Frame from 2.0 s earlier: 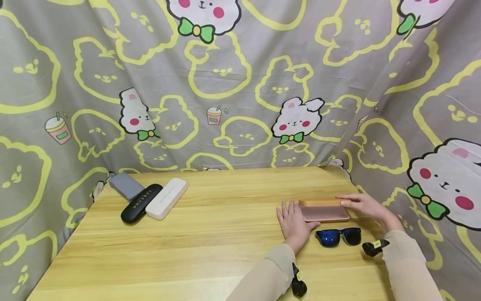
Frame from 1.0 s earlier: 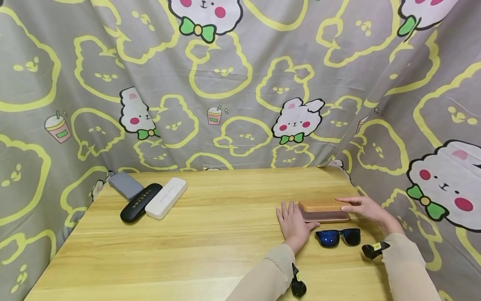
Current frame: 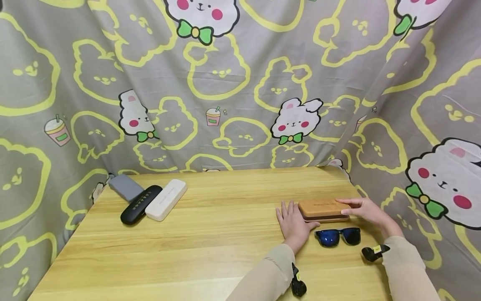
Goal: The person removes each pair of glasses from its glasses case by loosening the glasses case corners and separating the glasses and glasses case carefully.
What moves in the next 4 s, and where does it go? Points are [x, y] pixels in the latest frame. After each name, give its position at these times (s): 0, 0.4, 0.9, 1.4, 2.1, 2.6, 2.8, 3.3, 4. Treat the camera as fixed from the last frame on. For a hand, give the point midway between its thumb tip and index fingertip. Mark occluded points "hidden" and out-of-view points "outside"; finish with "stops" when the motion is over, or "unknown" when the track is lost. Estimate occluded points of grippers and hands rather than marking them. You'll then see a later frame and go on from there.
left hand: [310, 214] [310, 214] [310, 215] [313, 215] [311, 214] [306, 213] [300, 210] [280, 209] [252, 202]
right hand: [342, 207] [342, 208] [342, 210] [343, 211] [345, 206] [341, 199] [337, 196] [323, 190] [298, 189]

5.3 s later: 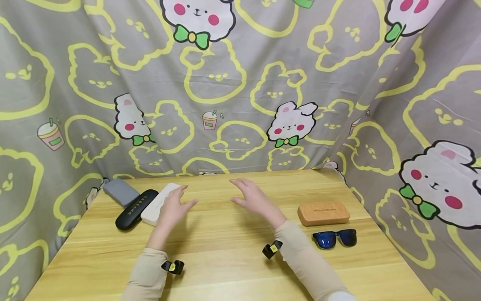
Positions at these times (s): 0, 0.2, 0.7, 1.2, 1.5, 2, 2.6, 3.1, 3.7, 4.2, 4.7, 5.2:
white glasses case: [160, 202] [160, 202] [160, 202] [160, 202] [165, 199] [165, 200] [164, 200] [164, 201] [165, 200] [172, 197] [181, 198] [191, 198]
left hand: [191, 192] [184, 192] [168, 192] [164, 200] [165, 203] [166, 205] [161, 209] [158, 208] [157, 205] [164, 202] [173, 203] [182, 203]
right hand: [230, 190] [224, 191] [210, 196] [199, 199] [193, 200] [192, 201] [188, 201] [183, 202] [175, 200] [178, 196] [187, 195] [194, 195]

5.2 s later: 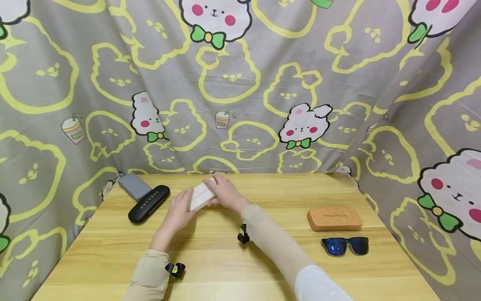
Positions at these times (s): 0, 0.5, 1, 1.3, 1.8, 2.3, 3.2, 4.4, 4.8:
white glasses case: [201, 196] [207, 193] [215, 191] [219, 191] [230, 193] [240, 194] [257, 201] [280, 212] [283, 215]
left hand: [192, 201] [199, 198] [209, 194] [213, 194] [224, 194] [234, 196] [251, 202] [273, 213] [277, 215]
right hand: [204, 193] [210, 190] [219, 190] [224, 191] [234, 193] [244, 195] [262, 202] [284, 214] [288, 216]

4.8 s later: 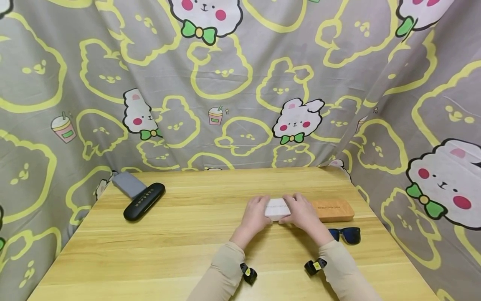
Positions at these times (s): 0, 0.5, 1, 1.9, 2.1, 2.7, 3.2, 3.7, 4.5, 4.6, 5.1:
right hand: [282, 210] [284, 212] [286, 214] [288, 214] [289, 213] [290, 213] stops

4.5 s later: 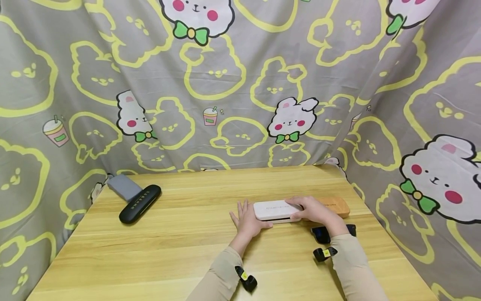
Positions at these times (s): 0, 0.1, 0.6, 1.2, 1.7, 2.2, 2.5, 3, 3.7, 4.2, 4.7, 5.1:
right hand: [288, 211] [288, 211] [289, 214] [289, 210] [290, 209] [290, 208] [290, 207] [289, 206] [289, 204] [288, 199] stops

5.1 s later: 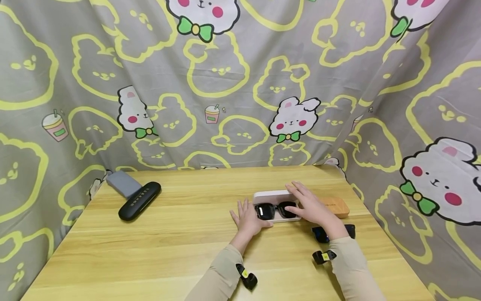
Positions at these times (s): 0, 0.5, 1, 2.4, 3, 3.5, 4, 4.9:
right hand: [287, 198] [290, 201] [291, 205] [287, 209] [287, 209] [287, 207] [289, 205] [291, 203]

